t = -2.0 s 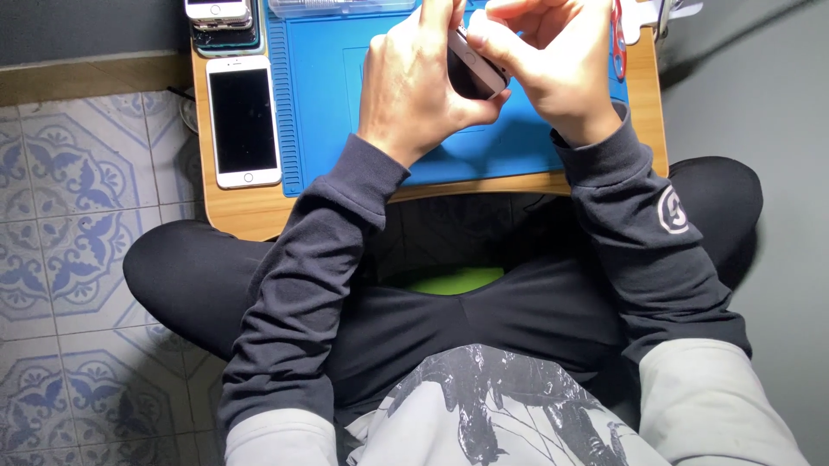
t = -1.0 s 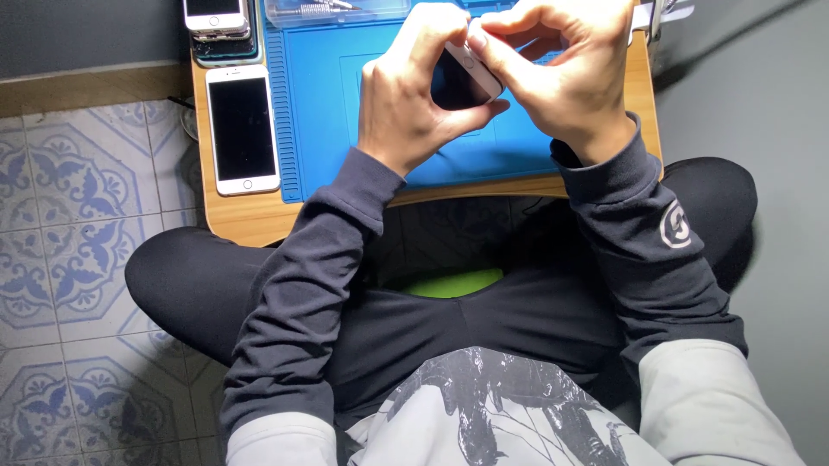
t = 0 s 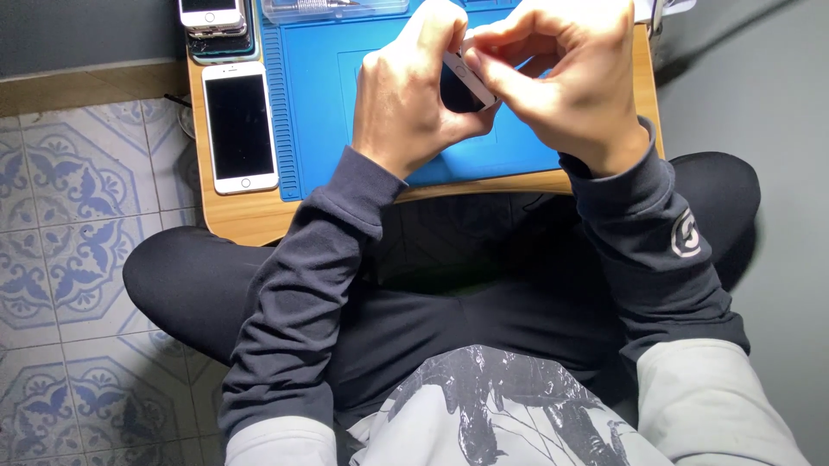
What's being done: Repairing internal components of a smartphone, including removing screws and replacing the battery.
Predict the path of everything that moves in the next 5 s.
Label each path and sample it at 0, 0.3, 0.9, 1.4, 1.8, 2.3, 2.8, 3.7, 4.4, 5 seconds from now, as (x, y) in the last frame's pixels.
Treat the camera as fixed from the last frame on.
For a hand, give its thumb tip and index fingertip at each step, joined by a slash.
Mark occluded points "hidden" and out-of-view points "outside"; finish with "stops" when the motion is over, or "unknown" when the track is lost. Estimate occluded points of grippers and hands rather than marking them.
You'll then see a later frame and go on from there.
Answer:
white smartphone with loose screen: (464, 83) (463, 79) (462, 69) (458, 66) (464, 68) (468, 67) (466, 73) (445, 71) (438, 64) (442, 63)
white plastic opening pick: (465, 47) (467, 37) (472, 28) (466, 28) (471, 27) (481, 19) (476, 27) (473, 41) (478, 41) hidden
left hand: (485, 95)/(457, 49) (494, 99)/(454, 41) (508, 90)/(445, 21) (501, 88)/(438, 29) (507, 87)/(444, 27) (508, 87)/(467, 23) (505, 85)/(464, 29) (497, 74)/(434, 32) (466, 78)/(439, 25) (474, 55)/(439, 26)
right hand: (464, 51)/(478, 42) (468, 47)/(484, 34) (477, 38)/(485, 22) (467, 41)/(478, 21) (471, 40)/(481, 22) (486, 28)/(491, 16) (483, 33)/(485, 18) (475, 44)/(479, 24) (478, 46)/(495, 38) (467, 82)/(486, 84)

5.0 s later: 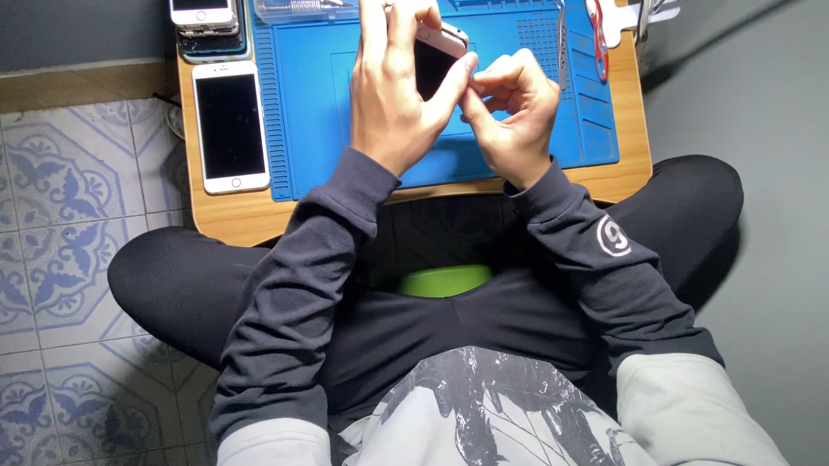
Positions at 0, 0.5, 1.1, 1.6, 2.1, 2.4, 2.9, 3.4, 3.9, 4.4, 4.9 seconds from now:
white smartphone with loose screen: (435, 65) (436, 64) (427, 68) (407, 83) (406, 82) (408, 78) (424, 65) (418, 72) (413, 100) (419, 108) (424, 112)
white plastic opening pick: hidden hidden hidden hidden hidden hidden hidden (460, 138) outside outside outside
left hand: (467, 57)/(432, 28) (460, 69)/(430, 26) (454, 77)/(417, 28) (450, 91)/(379, 43) (450, 93)/(373, 46) (445, 96)/(372, 50) (455, 101)/(394, 31) (430, 113)/(405, 36) (417, 141)/(419, 66) (415, 149)/(427, 66) (420, 142)/(439, 82)
right hand: (459, 84)/(478, 87) (456, 111)/(468, 119) (432, 143)/(447, 149) (424, 147)/(442, 152) (423, 144)/(448, 153) (424, 146)/(441, 151) (428, 147)/(451, 149) (448, 136)/(461, 127) outside outside (461, 95)/(466, 89)

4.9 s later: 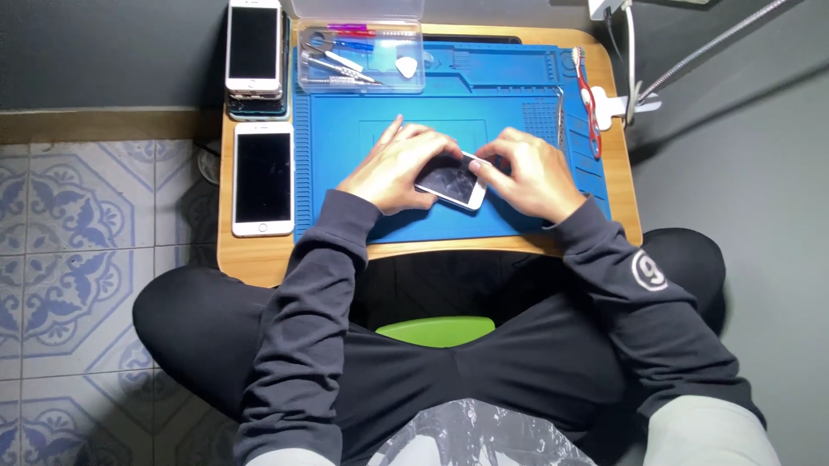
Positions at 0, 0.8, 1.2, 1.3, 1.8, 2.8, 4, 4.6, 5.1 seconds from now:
curved metal tweezers: (561, 119) (561, 119) (561, 119) (561, 119) (561, 119) (561, 119) (505, 147) (494, 158) (497, 154)
left hand: (435, 200)/(455, 151) (407, 183)/(416, 133) (411, 202)/(421, 145) (413, 208)/(425, 140) (417, 217)/(429, 143) (422, 116)/(423, 120) (419, 116)/(416, 120) (425, 113)/(428, 110) (422, 115)/(418, 117)
right hand: (475, 163)/(479, 158) (466, 210)/(470, 219) (451, 243)/(456, 173) (449, 243)/(455, 174) (457, 225)/(460, 185) (540, 115)/(553, 111) (483, 144)/(487, 146) (478, 149)/(474, 145) (480, 144)/(473, 142)

